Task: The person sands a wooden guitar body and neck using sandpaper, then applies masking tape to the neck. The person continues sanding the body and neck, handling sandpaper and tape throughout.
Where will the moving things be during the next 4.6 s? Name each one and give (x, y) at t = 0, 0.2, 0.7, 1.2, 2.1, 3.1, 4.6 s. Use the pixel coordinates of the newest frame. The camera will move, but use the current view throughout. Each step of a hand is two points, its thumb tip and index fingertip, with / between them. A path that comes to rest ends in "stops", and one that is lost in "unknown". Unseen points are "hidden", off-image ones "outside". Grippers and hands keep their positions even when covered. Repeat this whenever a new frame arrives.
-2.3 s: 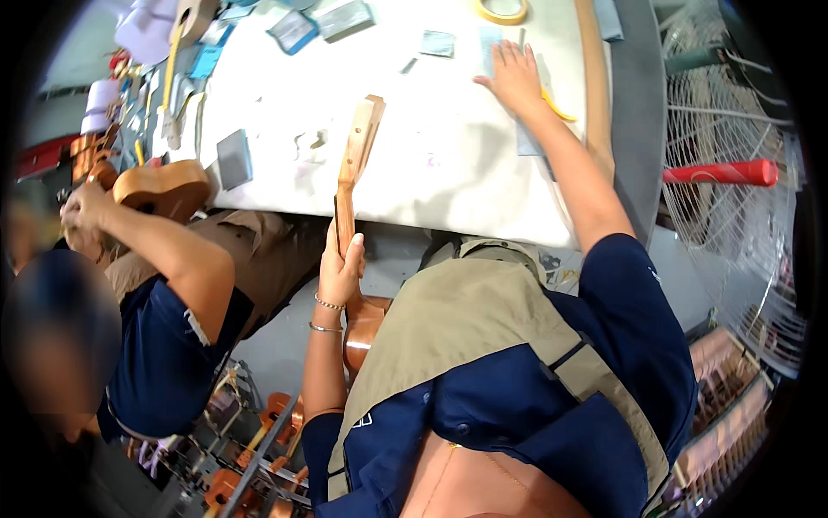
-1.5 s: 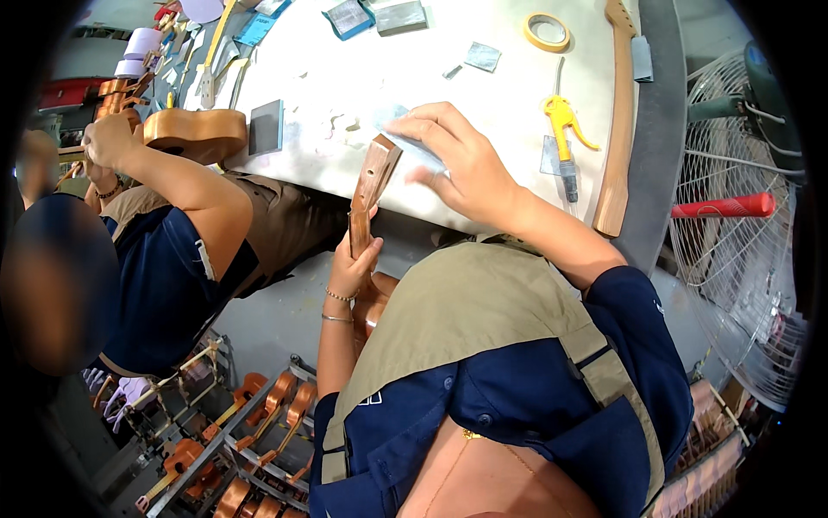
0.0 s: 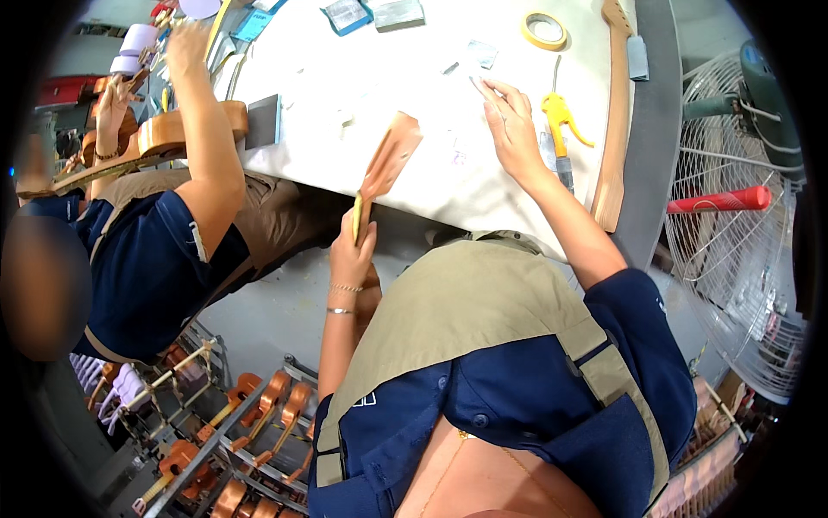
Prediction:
wooden ukulele with taped fretboard: (361, 253) (362, 266) (374, 285) (376, 279) (373, 273) (382, 363) (371, 501)
yellow air blow gun: (556, 119) (556, 119) (556, 119) (556, 119) hidden (373, 323) (338, 359)
folded pale blue sandpaper strip: (486, 88) hidden hidden hidden (508, 39) stops
left hand: (373, 225)/(360, 205) (397, 230)/(375, 214) (408, 242)/(389, 231) (407, 239)/(389, 228) (396, 254)/(374, 250) (374, 362)/(372, 372) outside
right hand: (476, 113)/(473, 86) (439, 160)/(430, 133) (416, 219)/(398, 193) (447, 168)/(435, 144) (521, 91)/(563, 68) (398, 334)/(373, 312) (361, 354)/(362, 338)

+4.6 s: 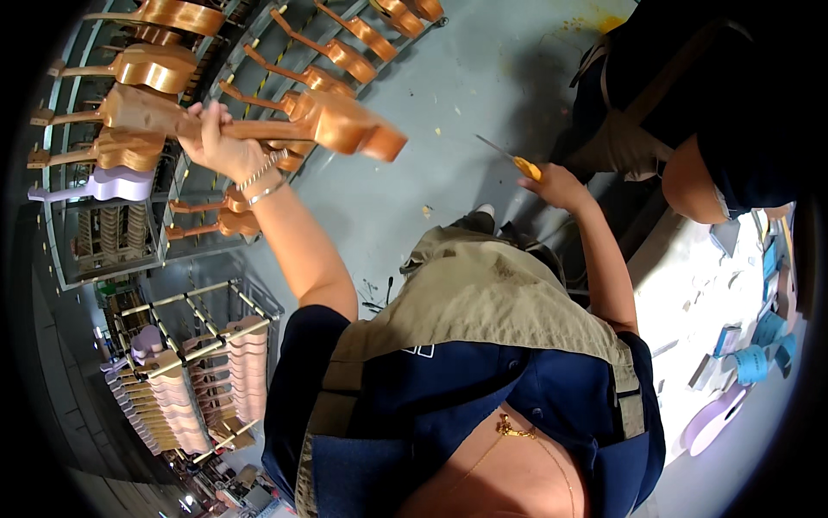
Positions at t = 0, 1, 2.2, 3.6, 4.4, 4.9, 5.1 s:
wooden ukulele with taped fretboard: (291, 129) (349, 122) (489, 156) (394, 209) (267, 229) (241, 207) (241, 198)
yellow air blow gun: (527, 168) (475, 169) (605, 458) (572, 464) stops
left hand: (206, 107)/(195, 110) (299, 97)/(306, 95) (510, 102)/(504, 80) (389, 195)/(379, 189) (260, 237)/(253, 237) (226, 202)/(230, 204) (223, 191)/(227, 193)
right hand: (518, 195)/(525, 194) (463, 186)/(478, 175) (613, 440)/(591, 457) (492, 253)/(494, 255) (341, 56)/(345, 53) (248, 84)/(257, 83) (263, 123)/(273, 119)

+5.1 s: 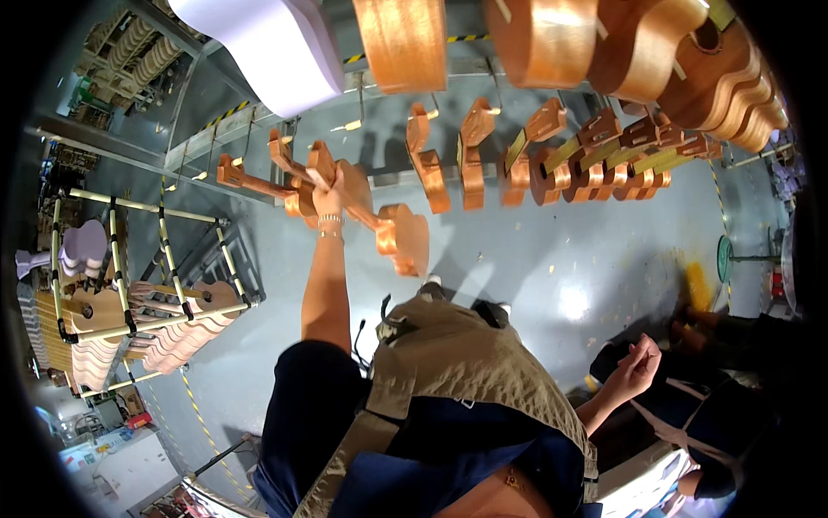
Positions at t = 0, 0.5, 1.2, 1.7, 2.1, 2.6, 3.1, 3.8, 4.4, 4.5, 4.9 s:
wooden ukulele with taped fretboard: (375, 224) (371, 199) (447, 167) (447, 167) (447, 167) (447, 167) hidden hidden hidden hidden hidden
wooden ukulele with taped fretboard and bridge strip: (344, 185) (344, 185) (344, 185) (432, 235) (578, 370) (632, 454) (641, 458) (612, 473) (594, 483) (595, 500) (575, 512)
left hand: (338, 172)/(336, 176) (356, 147)/(345, 146) (411, 140)/(391, 132) (431, 188)/(414, 184) (605, 313)/(597, 309) (715, 368)/(702, 378) (701, 387)/(690, 403) (657, 440)/(648, 447) (639, 460)/(627, 461) (635, 466)/(623, 467) (608, 488)/(594, 488)
right hand: (645, 340)/(643, 335) (589, 353)/(587, 354) (550, 403)/(551, 407) (552, 419)/(552, 419) (572, 463)/(573, 462) (572, 484)/(569, 485) (596, 499)/(591, 501) outside outside outside outside

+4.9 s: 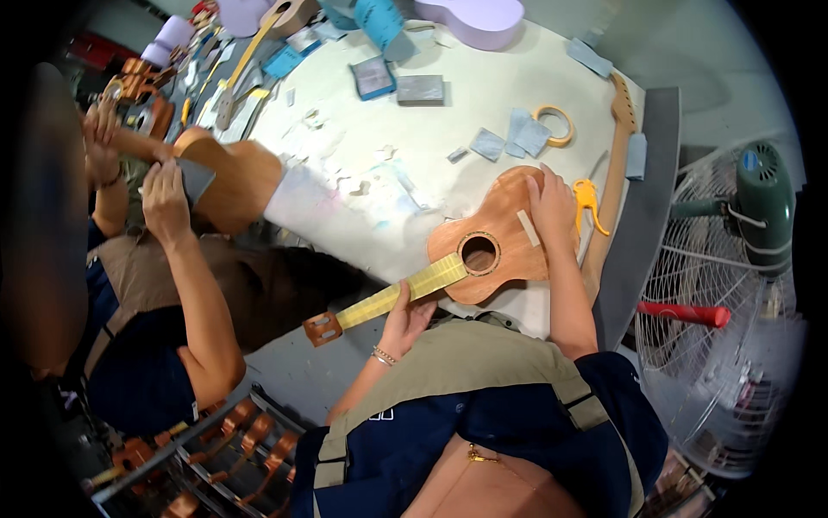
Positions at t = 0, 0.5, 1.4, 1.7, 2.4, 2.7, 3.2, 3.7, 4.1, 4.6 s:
wooden ukulele with taped fretboard and bridge strip: (471, 258) (477, 253) (486, 259) (476, 249) (467, 278) stops
sandpaper sheet with blue printed backing: (282, 61) (282, 61) (277, 59) (391, 61) (432, 227) (439, 232) (449, 240) (446, 235) (444, 238) (433, 243)
left hand: (399, 283)/(420, 284) (424, 296)/(440, 307) (273, 79)/(274, 78) (373, 112)/(369, 98) (381, 216)/(414, 206) (408, 237)/(426, 219) (421, 250)/(436, 231) (418, 242)/(433, 228) (412, 239)/(428, 225) (403, 244)/(420, 229)
right hand: (529, 182)/(544, 165) (530, 184)/(550, 163) (507, 202)/(512, 187) (501, 180)/(504, 164) (474, 235)/(465, 229) (465, 247)/(478, 245) (468, 242)/(500, 216) (468, 241)/(478, 231) (464, 252)/(474, 236) (485, 260)/(469, 246)

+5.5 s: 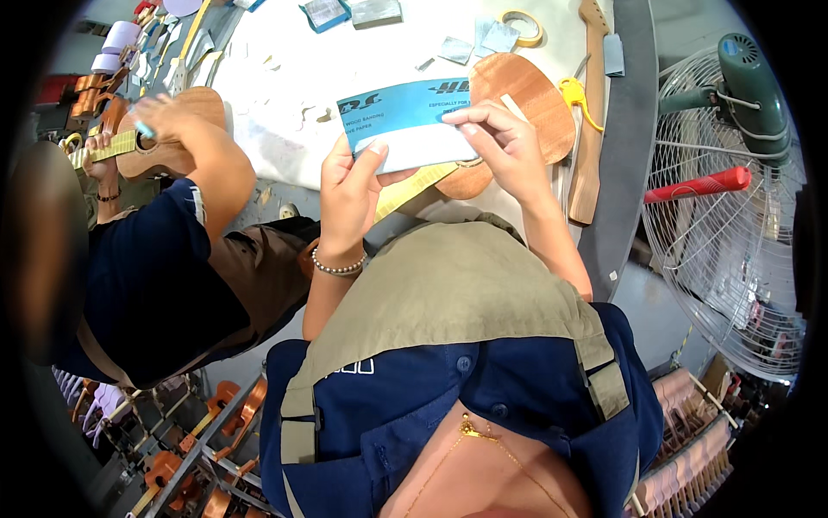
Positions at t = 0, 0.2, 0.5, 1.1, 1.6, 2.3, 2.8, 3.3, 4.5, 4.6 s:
sandpaper sheet with blue printed backing: (408, 126) (404, 128) (411, 127) (414, 127) (411, 139) (373, 126) (378, 135) (383, 146) (419, 166) (419, 166)
left hand: (375, 142)/(387, 122) (371, 143)/(384, 122) (377, 144)/(392, 123) (387, 132)/(388, 108) (387, 132)/(385, 116) (408, 148)/(396, 122) (395, 146)/(388, 128) (393, 145)/(387, 130) (403, 150)/(391, 160) (405, 151)/(395, 159)
right hand: (470, 135)/(451, 118) (482, 155)/(446, 128) (457, 146)/(445, 128) (443, 122)/(444, 117) (442, 128)/(445, 129) (426, 143)/(425, 140) (426, 149)/(426, 145) (417, 157)/(418, 151) (413, 129)/(428, 133) (415, 126)/(429, 131)

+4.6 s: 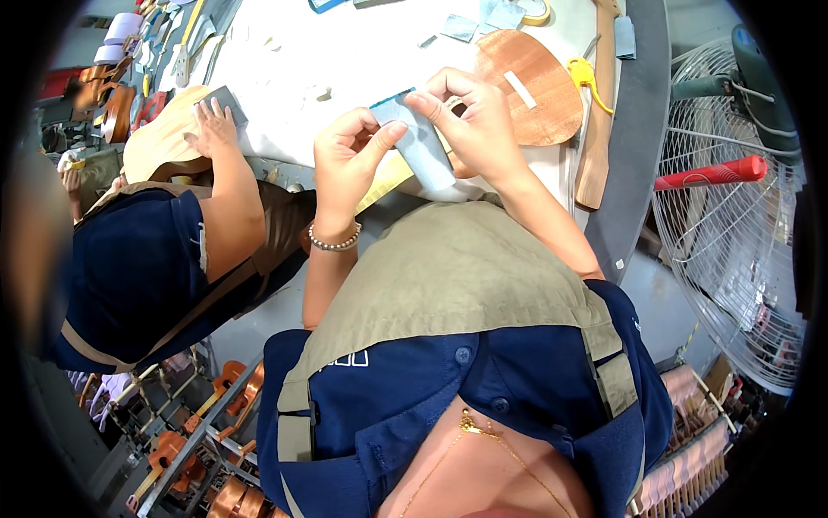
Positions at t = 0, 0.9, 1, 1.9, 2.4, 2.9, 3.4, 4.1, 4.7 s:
wooden ukulele with taped fretboard and bridge strip: (453, 145) (453, 145) (453, 145) (424, 198) (350, 330) (328, 362) (323, 352) (326, 335) (336, 338)
sandpaper sheet with blue printed backing: (414, 142) (365, 146) (387, 165) (559, 87) (487, 143) hidden hidden (432, 190) (421, 176)
left hand: (399, 127)/(389, 135) (390, 163)/(387, 162) (401, 180)/(403, 175) (305, 268)/(327, 244) (299, 442)/(294, 401) (297, 510)/(258, 448) (302, 483)/(227, 468) (274, 485)/(184, 448) (255, 443)/(198, 405)
right hand: (408, 101)/(424, 107) (404, 189)/(397, 133) (414, 218)/(387, 136) (566, 91)/(559, 77) (481, 119)/(469, 113) (423, 184)/(407, 187) (414, 192)/(394, 194) (431, 171)/(411, 180) (421, 178)/(412, 169)

